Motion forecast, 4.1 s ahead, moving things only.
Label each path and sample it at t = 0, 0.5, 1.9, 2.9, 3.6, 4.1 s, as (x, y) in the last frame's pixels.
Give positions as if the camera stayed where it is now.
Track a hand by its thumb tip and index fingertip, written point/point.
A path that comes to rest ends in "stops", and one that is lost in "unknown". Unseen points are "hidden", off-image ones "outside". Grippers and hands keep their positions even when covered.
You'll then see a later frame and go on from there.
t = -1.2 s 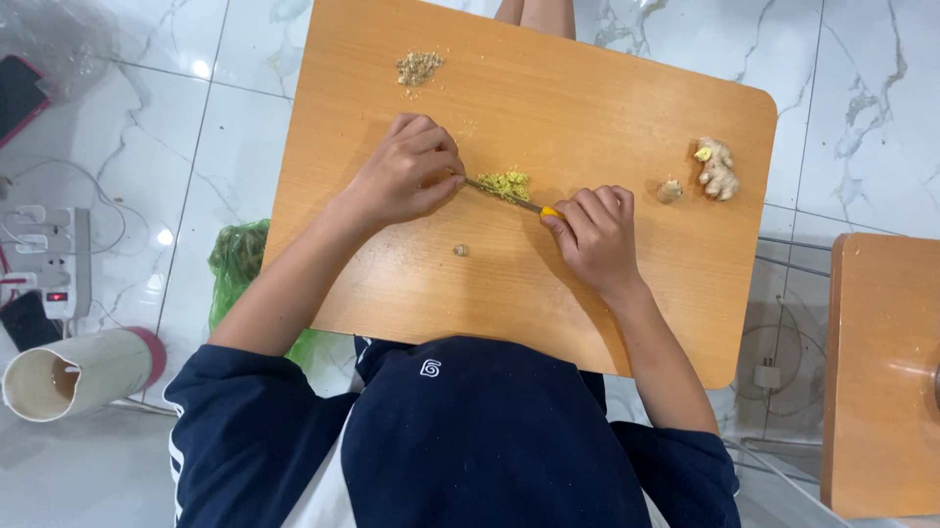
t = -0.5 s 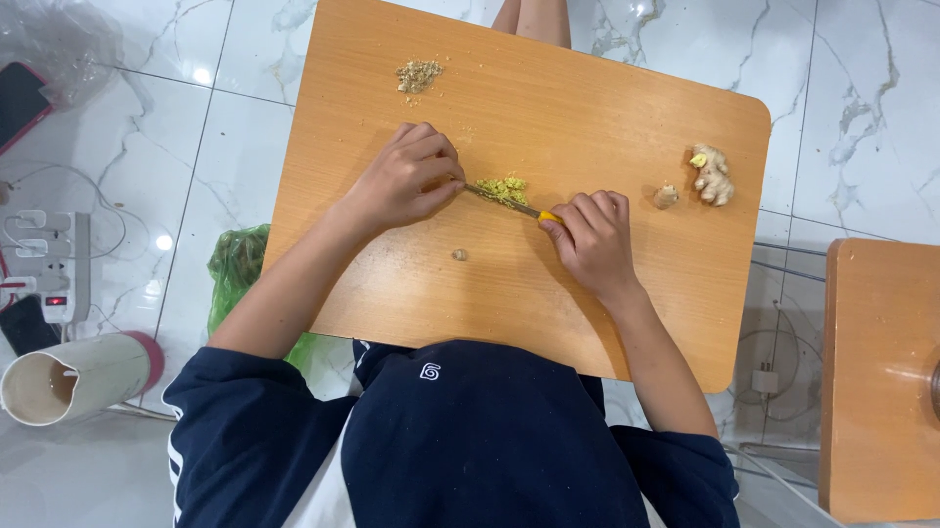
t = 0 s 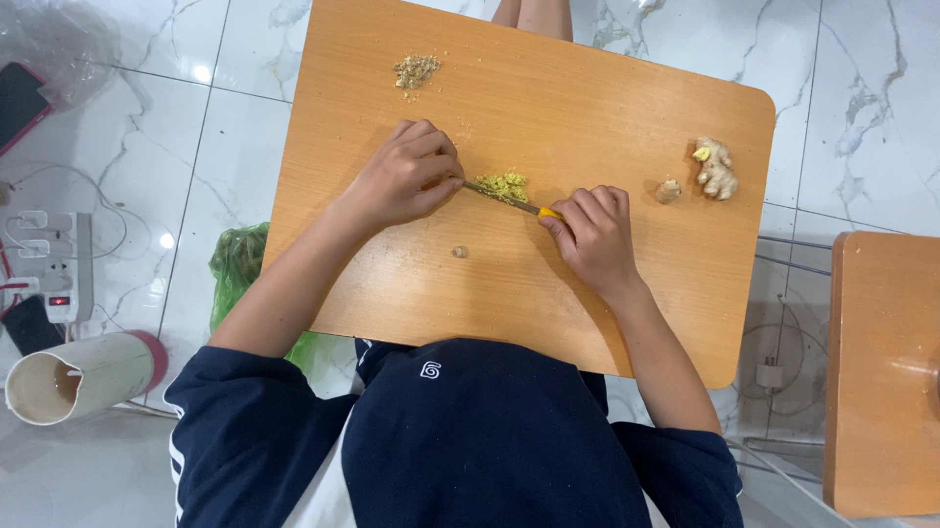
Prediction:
left hand: (461, 177)/(449, 182) (460, 183)/(447, 185) (468, 189)/(454, 192) stops
right hand: (537, 215)/(551, 213) (536, 217)/(552, 213) (557, 211)/(561, 208) (557, 200)/(559, 194) stops

